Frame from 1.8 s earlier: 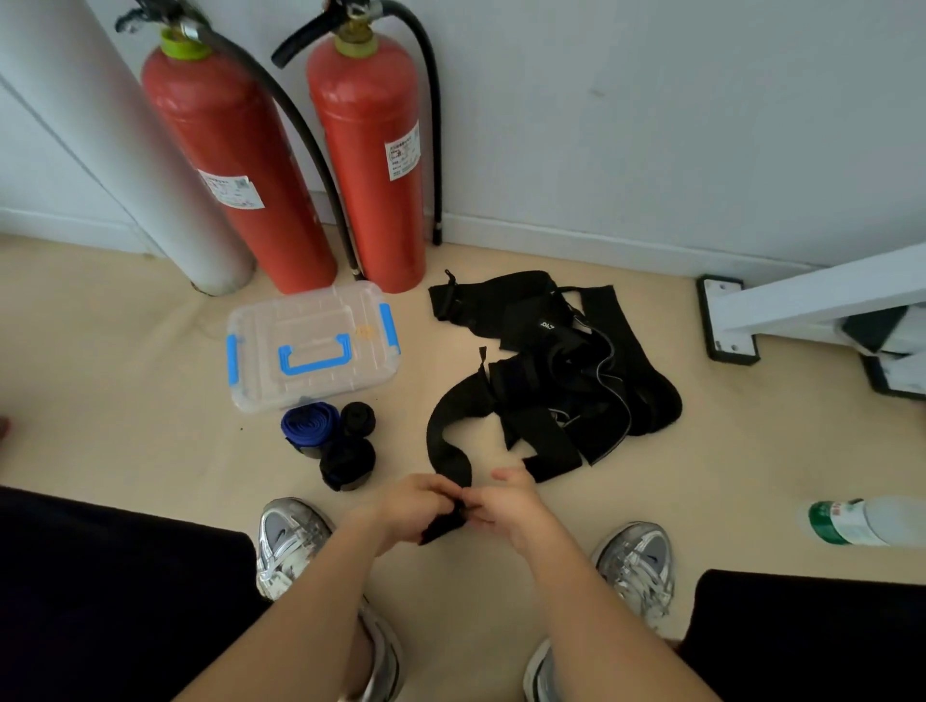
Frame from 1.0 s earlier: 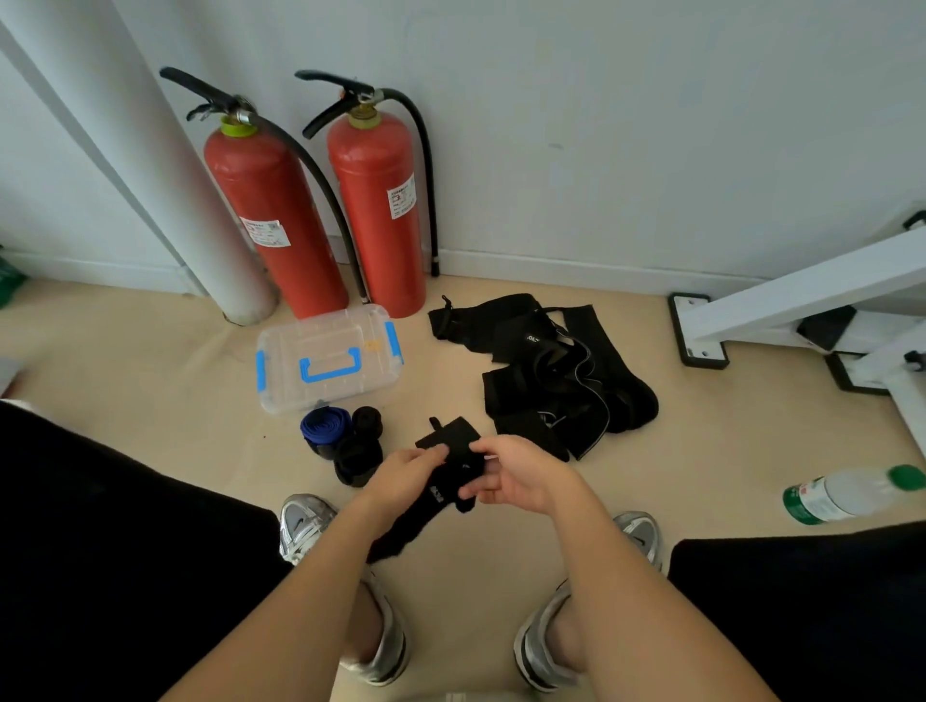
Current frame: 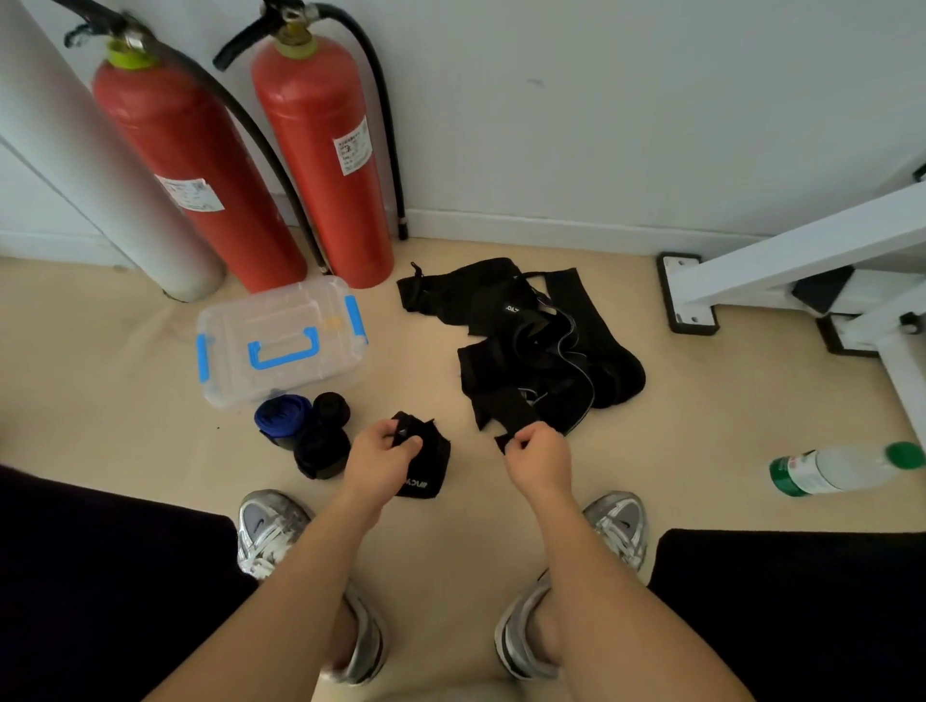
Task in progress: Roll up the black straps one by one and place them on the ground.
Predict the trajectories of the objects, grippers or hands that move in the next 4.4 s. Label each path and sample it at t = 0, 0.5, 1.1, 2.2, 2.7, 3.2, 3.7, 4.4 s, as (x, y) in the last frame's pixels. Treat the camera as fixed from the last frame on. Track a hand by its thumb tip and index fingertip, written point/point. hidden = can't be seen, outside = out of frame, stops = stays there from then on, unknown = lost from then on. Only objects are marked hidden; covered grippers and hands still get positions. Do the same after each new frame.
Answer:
black wrist strap with white logo: (421, 457) (430, 449) (426, 445) (426, 423) (409, 425) (363, 434) (373, 462) (370, 463)
black wrist strap with white logo: (466, 292) (466, 292) (466, 292) (466, 300) (457, 247) (440, 251) (398, 367) (403, 386)
plain black strap: (503, 410) (490, 415) (476, 476) (476, 476) (476, 476) (476, 476) (474, 488) (493, 463)
black strap with yellow lettering: hidden hidden hidden hidden (461, 340) (483, 361) (459, 361) (474, 370)
left hand: (416, 436)/(413, 429) (422, 420)/(420, 420) (421, 419)/(420, 413) (421, 392)/(424, 393) (391, 377)/(384, 382) (443, 359)/(363, 255) (389, 359)/(384, 363) (406, 329)/(382, 381)
right hand: (515, 442)/(515, 443) (482, 455)/(513, 414) (481, 380)/(480, 385) (482, 333)/(491, 336) (490, 241)/(486, 255) (436, 197)/(431, 224) (477, 433)/(474, 440) (500, 493)/(482, 466)

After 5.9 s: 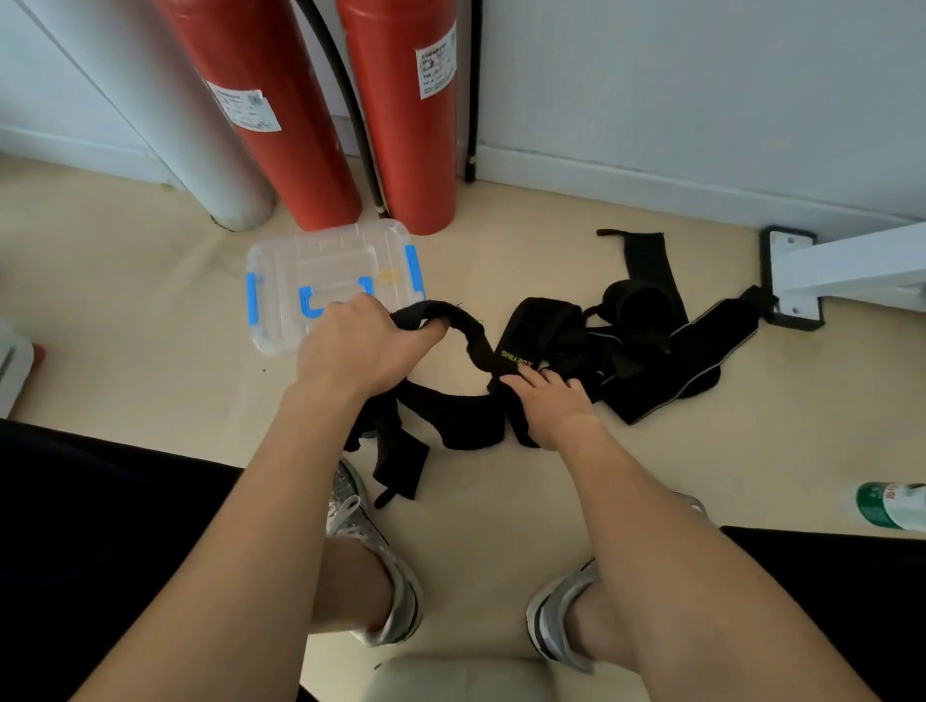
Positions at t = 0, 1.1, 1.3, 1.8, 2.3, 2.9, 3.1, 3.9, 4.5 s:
black wrist strap with white logo: (391, 446) (441, 498) (424, 502) (430, 450) (469, 384) (468, 392) (482, 384) (447, 438) (436, 469)
black wrist strap with white logo: (441, 369) (513, 375) (517, 385) (552, 399) (581, 466) (608, 369) (603, 357) (589, 323) (517, 387)
plain black strap: (524, 412) outside stops
black strap with yellow lettering: (538, 340) hidden hidden hidden hidden hidden hidden (697, 544) (697, 544)
left hand: (444, 310)/(385, 348) (551, 458)/(509, 407) (526, 480)/(497, 388) (452, 398)/(441, 394) (469, 318)/(475, 314) (491, 300)/(493, 293) (477, 280)/(468, 306) (527, 357)/(520, 289) (514, 318)/(500, 335)
right hand: (544, 418)/(507, 370) (526, 315)/(496, 341) (521, 326)/(523, 305) (527, 327)/(523, 337) (510, 359)/(503, 361) (616, 219)/(587, 240) (670, 162)/(635, 192) (709, 141)/(652, 170) (505, 403)/(486, 376)

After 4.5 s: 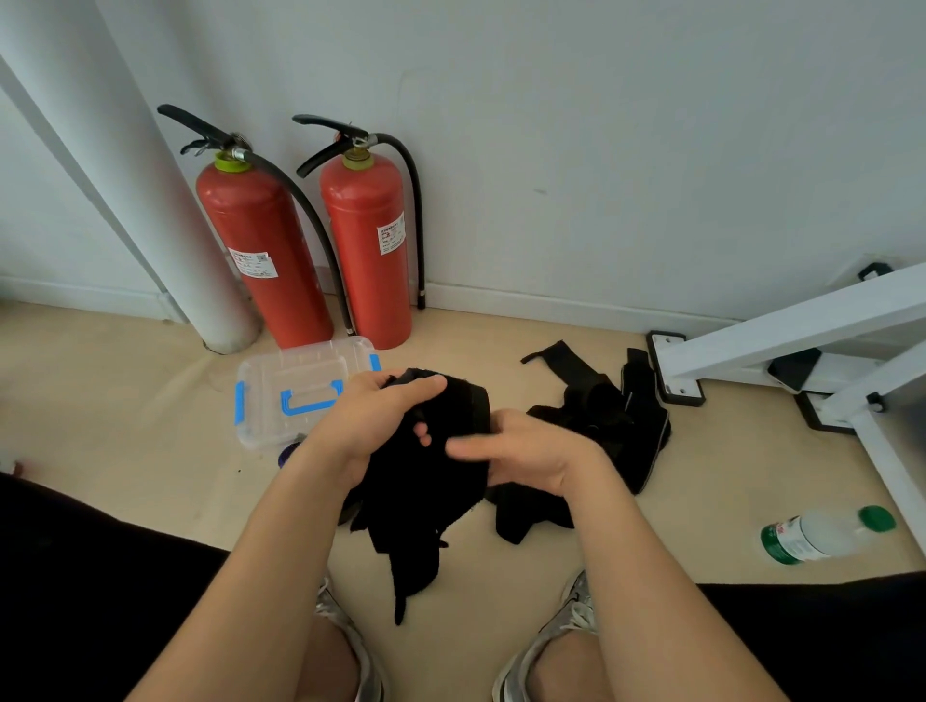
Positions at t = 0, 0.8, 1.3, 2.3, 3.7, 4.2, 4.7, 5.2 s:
black wrist strap with white logo: (394, 499) (400, 490) (390, 472) (404, 468) (456, 444) (421, 468) (440, 519) (438, 557)
black wrist strap with white logo: (451, 434) (457, 404) (479, 326) (470, 331) (465, 415) (512, 367) (513, 360) (484, 390)
left hand: (443, 381)/(437, 398) (406, 364)/(396, 376) (413, 429)/(411, 429) (418, 366)/(425, 369) (423, 384)/(446, 366) (425, 411)/(419, 421) (451, 454)/(452, 469) (435, 544)/(437, 531)
right hand: (442, 444)/(432, 434) (439, 379)/(458, 351) (494, 304)/(523, 258) (455, 344)/(474, 294) (447, 354)/(441, 375) (509, 325)/(485, 268) (501, 310)/(519, 233) (502, 267)/(498, 265)

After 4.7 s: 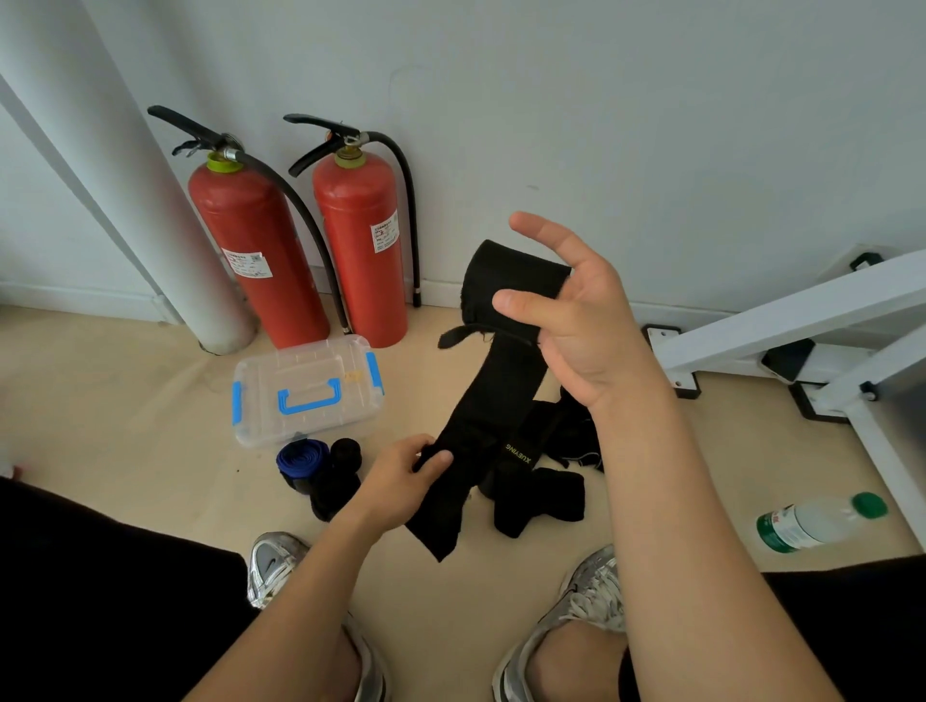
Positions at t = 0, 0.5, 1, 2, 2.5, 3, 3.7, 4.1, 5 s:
black wrist strap with white logo: (437, 514) (436, 552) (439, 533) (439, 519) (441, 520) (443, 522) (443, 521) (445, 521) (451, 523)
black wrist strap with white logo: (506, 355) (478, 385) (456, 402) (440, 403) (441, 404) (435, 406) stops
left hand: (448, 450)/(448, 464) (433, 538)/(435, 526) (400, 456)/(399, 451) (428, 352)/(431, 329) (435, 352)/(434, 329) (434, 345)/(425, 355) (423, 358)/(429, 328) (420, 345)/(439, 334) (429, 352)/(450, 338)
right hand: (493, 305)/(509, 228) (493, 262)/(489, 260) (432, 336)/(430, 338) (447, 354)/(444, 327) (452, 357)/(446, 340) (454, 360)/(441, 340) (440, 352)/(436, 339) (458, 306)/(446, 338) (456, 316)/(446, 332)

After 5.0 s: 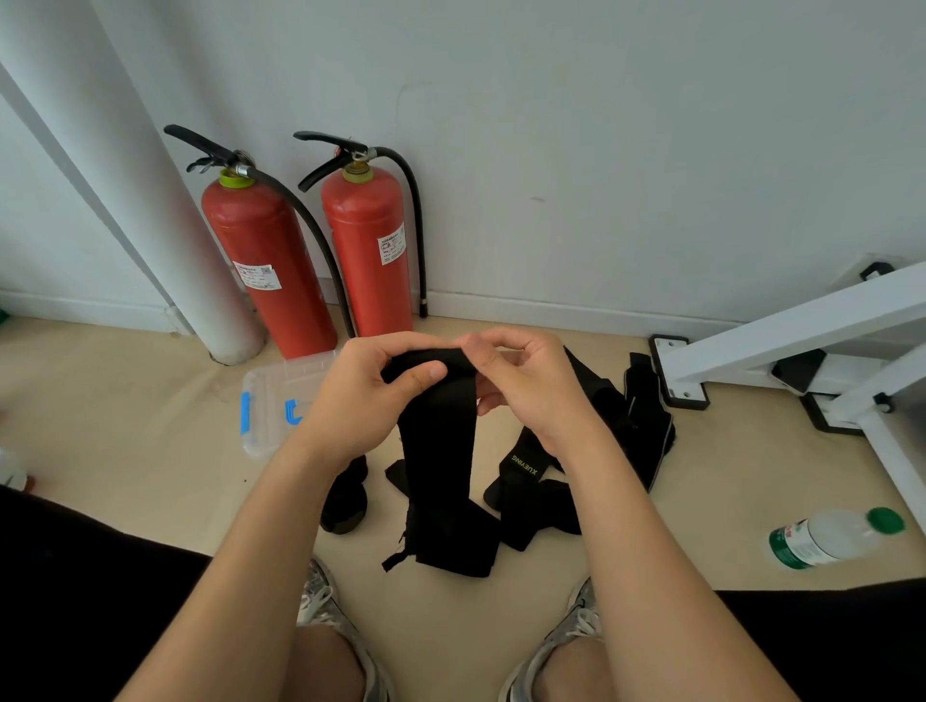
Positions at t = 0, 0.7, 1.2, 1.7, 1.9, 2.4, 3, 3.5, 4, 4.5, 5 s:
black wrist strap with white logo: (456, 536) (451, 536) (451, 537) (451, 537) (452, 536) (451, 529) (447, 523) (446, 519) (444, 521) (449, 524) (459, 523)
black wrist strap with white logo: (437, 412) (438, 414) (432, 410) (435, 420) (432, 416) (444, 407) (442, 407) (444, 408) (453, 412) stops
left hand: (434, 364)/(455, 350) (434, 362)/(446, 357) (430, 373)/(433, 342) (440, 395)/(450, 368) (440, 393)/(446, 369) (436, 398)/(435, 360) (427, 406)/(437, 369) (428, 407)/(436, 375) (386, 452)/(419, 422) (443, 487)/(443, 476) (472, 472)/(467, 455)
right hand: (460, 328)/(451, 344) (453, 381)/(450, 344) (455, 341)/(444, 352) (449, 353)/(454, 360) (444, 373)/(438, 372) (452, 377)/(447, 354) (442, 385)/(451, 365) (442, 361)/(439, 383) (449, 401)/(453, 379) (455, 402)/(459, 377) (456, 396)/(460, 375)

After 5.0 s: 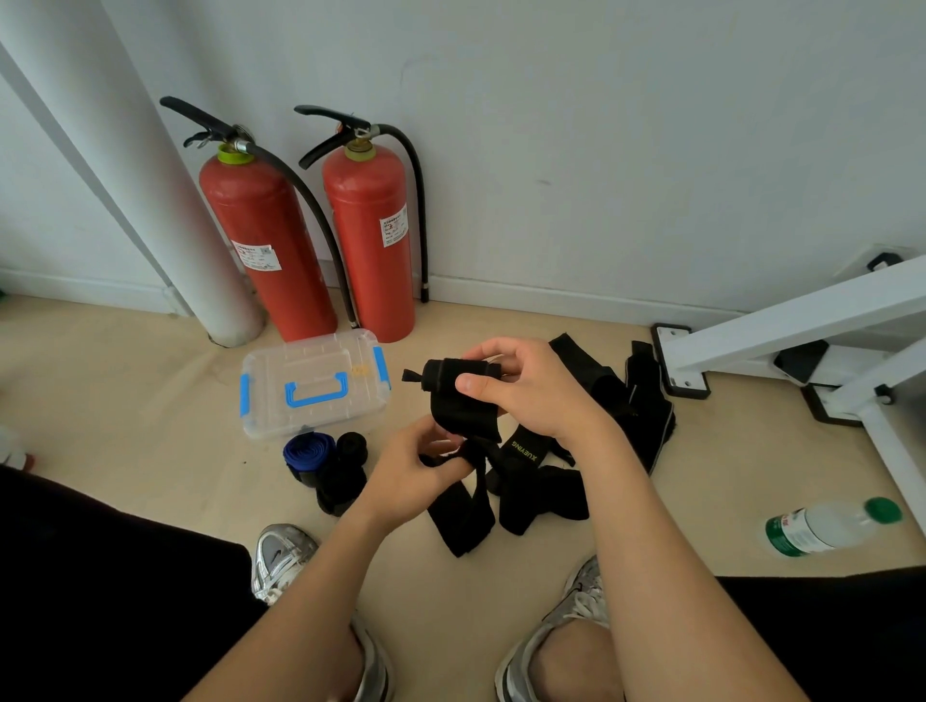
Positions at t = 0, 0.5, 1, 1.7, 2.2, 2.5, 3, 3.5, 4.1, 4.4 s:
black wrist strap with white logo: (460, 507) (466, 496) (446, 480) (423, 512) (454, 480) (451, 464) (446, 446) (459, 385) (446, 371) (496, 285)
black wrist strap with white logo: (460, 394) (455, 392) (466, 368) (452, 380) (458, 383) (454, 362) (453, 362) (455, 301) (461, 148) (483, 146)
left hand: (474, 457)/(468, 440) (472, 447)/(469, 414) (478, 423)/(478, 385) (471, 408)/(469, 412) (461, 359)/(475, 380) (443, 354)/(462, 355) (448, 341)/(454, 358) (465, 318)/(458, 290) (480, 181)/(454, 115) (476, 177)/(481, 115)
right hand: (459, 380)/(463, 359) (456, 377)/(459, 360) (475, 353)/(469, 321) (455, 394)/(445, 369) (457, 411)/(450, 357) (458, 361)/(447, 356) (454, 366)/(471, 349) (484, 268)/(466, 285) (484, 223)/(469, 224) (506, 158)/(487, 186)

